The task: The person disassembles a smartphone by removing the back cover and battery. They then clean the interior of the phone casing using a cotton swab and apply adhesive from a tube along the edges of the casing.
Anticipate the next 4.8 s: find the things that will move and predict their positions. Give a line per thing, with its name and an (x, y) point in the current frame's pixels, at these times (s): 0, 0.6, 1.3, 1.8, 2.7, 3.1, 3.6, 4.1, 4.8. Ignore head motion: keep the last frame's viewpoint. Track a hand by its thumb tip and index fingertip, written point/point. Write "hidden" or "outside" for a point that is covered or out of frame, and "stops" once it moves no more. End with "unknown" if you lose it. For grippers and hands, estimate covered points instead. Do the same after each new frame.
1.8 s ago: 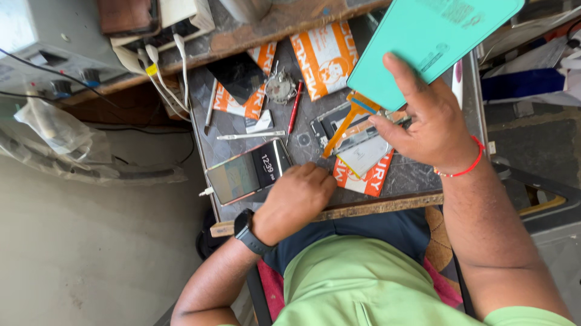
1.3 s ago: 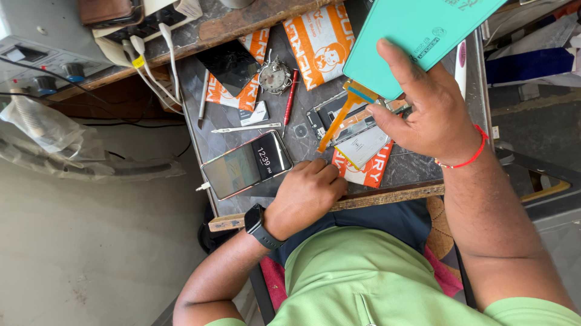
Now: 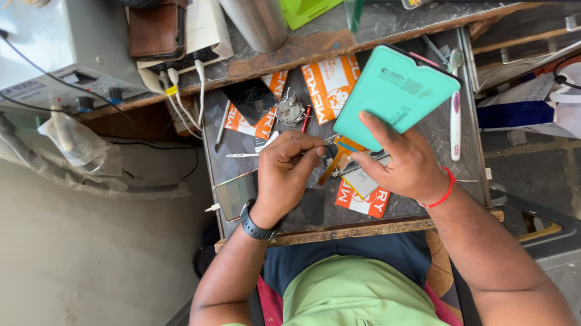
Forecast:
teal-backed replacement screen: (397, 98) (405, 111) (410, 107) (409, 105) (385, 104) (393, 89) (374, 87) (355, 100) (359, 99)
left hand: (319, 149)/(322, 144) (326, 152)/(325, 146) (327, 152)/(325, 149) (329, 156)/(328, 152) (330, 159)/(325, 156) (311, 163)/(311, 163) (303, 143)/(295, 126) (334, 163)/(327, 136) (336, 161)/(324, 127)
right hand: (357, 157)/(364, 115) (356, 159)/(366, 122) (355, 159)/(370, 122) (354, 159)/(371, 120) (365, 154)/(355, 120) (371, 147)/(365, 105) (378, 149)/(361, 94) (349, 177)/(344, 109) (344, 166)/(342, 114)

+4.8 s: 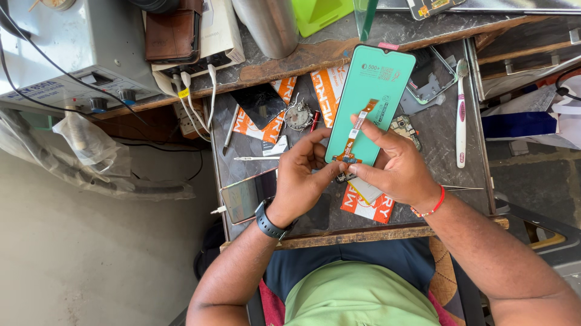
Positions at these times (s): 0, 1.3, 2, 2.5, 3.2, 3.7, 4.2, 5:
teal-backed replacement screen: (370, 105) (375, 97) (487, 63) (526, 60) (479, 122) (502, 150) (442, 167) (424, 172)
opened phone chassis: (400, 134) (400, 134) (374, 152) (350, 146) (342, 146) (342, 146) (361, 143) (359, 153)
silver battery with yellow edges: (366, 189) (366, 189) (366, 189) (366, 189) (355, 199) (317, 214) stops
flat red-orange Mercury packet: (368, 205) (368, 205) (368, 205) (368, 205) (368, 205) (399, 177) (410, 227) (410, 227)
left hand: (345, 166)/(335, 132) (333, 152)/(336, 144) (351, 181)/(346, 131) (338, 175)/(328, 131) (345, 222)/(343, 177) (370, 223)/(376, 187) (347, 180)/(351, 137) (341, 191)/(345, 147)
right hand: (354, 171)/(353, 120) (360, 154)/(399, 78) (437, 121)/(507, 43) (467, 111)/(541, 40) (453, 171)/(483, 92) (470, 194)/(508, 122) (430, 202)/(447, 142) (428, 209)/(444, 159)

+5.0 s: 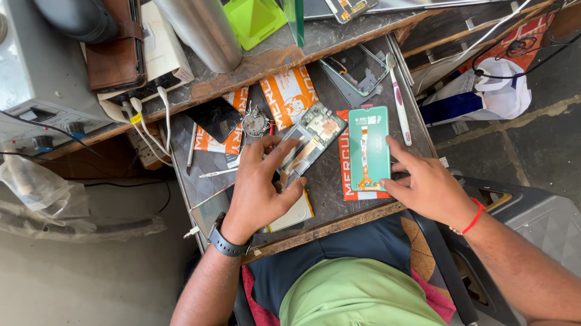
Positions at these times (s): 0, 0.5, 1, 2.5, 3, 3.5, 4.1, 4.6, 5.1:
teal-backed replacement screen: (369, 149) (348, 109) stops
opened phone chassis: (307, 142) (305, 151) (314, 166) outside outside outside (230, 140) (230, 143) (228, 149)
black screen with silver back: (350, 8) (350, 8) (350, 8) (350, 8) (350, 8) (350, 8) (333, 14) (342, 24) (351, 129)
left hand: (299, 183)/(293, 140) (274, 173)/(307, 162) (271, 174)/(314, 168) outside unknown
right hand: (385, 184)/(389, 136) (371, 153)/(371, 118) (341, 162)/(325, 136) outside outside outside (335, 61)/(355, 24) (356, 58)/(363, 37) (350, 161)/(352, 149)

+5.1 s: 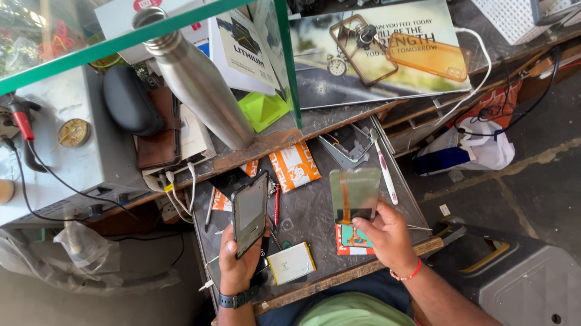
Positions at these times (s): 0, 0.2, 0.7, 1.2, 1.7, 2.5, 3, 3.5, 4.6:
opened phone chassis: (250, 214) (255, 212) (256, 213) (258, 212) (257, 214) (249, 212) (253, 213) (257, 212) (514, 256)
black screen with silver back: (355, 196) (352, 211) (349, 229) (364, 220) (362, 222) (348, 196) (351, 132) (338, 98) (340, 87)
left hand: (232, 244)/(258, 216) (235, 243)/(262, 215) (234, 243)/(263, 216) (235, 243)/(261, 215) (233, 243)/(262, 216) (228, 242)/(257, 212) (230, 242)/(260, 214) (236, 242)/(263, 215) (418, 221)/(416, 220)
right hand: (356, 223)/(357, 212) (353, 232)/(356, 226) (372, 221)/(367, 216) (379, 205)/(386, 207) (375, 209)/(382, 209) (352, 226)/(349, 213) (365, 168)/(360, 147) (347, 97)/(349, 93) outside/(525, 221)

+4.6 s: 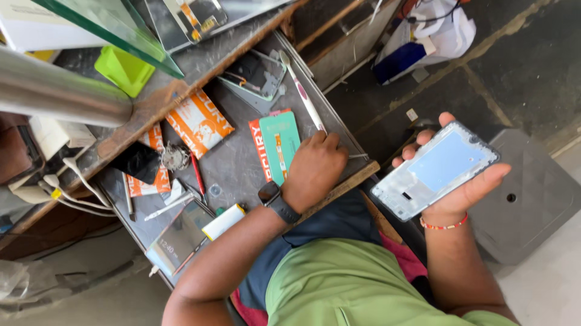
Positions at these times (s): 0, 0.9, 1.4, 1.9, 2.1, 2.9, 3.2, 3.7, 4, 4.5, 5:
opened phone chassis: (436, 170) (319, 225) (296, 234) (293, 234) (292, 235) (292, 237) (294, 235) (293, 234) (305, 227) (311, 222) (307, 223)
metal tweezers: (354, 156) (192, 274) (183, 287) (184, 288) (182, 286) (175, 272) (167, 268) (155, 279) (164, 275) (176, 270) (165, 276)
left hand: (339, 158)/(338, 157) (272, 262)/(260, 259) (270, 267)/(257, 271) (267, 266)/(259, 269) (267, 264)/(256, 267) (263, 251)/(252, 254) (259, 244)/(248, 248) (253, 246)/(243, 251) (258, 241)/(248, 245) (266, 242)/(257, 241) (261, 243)/(252, 243)
right hand: (512, 171)/(445, 128) (359, 265)/(338, 187) (331, 275)/(316, 202) (325, 282)/(316, 205) (322, 284)/(315, 208) (319, 283)/(317, 206) (324, 282)/(317, 205) (326, 278)/(316, 201) (343, 256)/(324, 190) (353, 246)/(327, 184) (351, 245)/(323, 184)

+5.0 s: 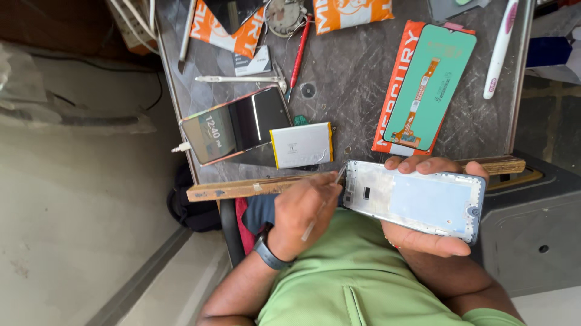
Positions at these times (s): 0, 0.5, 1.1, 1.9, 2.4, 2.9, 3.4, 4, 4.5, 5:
opened phone chassis: (414, 200) (419, 196) (415, 192) (412, 188) (416, 190) (410, 198) (412, 202) stops
metal tweezers: (324, 203) (347, 200) (324, 203) (347, 200) (355, 207) (376, 204) (388, 204) (378, 199) (399, 213) (398, 213)
left hand: (342, 190)/(340, 186) (355, 195)/(353, 190) (340, 189)/(339, 188) (364, 194)/(363, 189) (378, 197)/(376, 194) (400, 191)/(397, 186) (411, 198)/(406, 193) (404, 188)/(398, 186) (422, 205)/(419, 202) (418, 207)/(415, 204)
right hand: (472, 259)/(474, 171) (476, 253)/(477, 166) (485, 245)/(470, 158) (490, 237)/(449, 151) (492, 231)/(440, 145) (481, 225)/(410, 147) (488, 216)/(400, 151) (488, 213)/(402, 148) (489, 215)/(401, 151) (492, 217)/(399, 152)

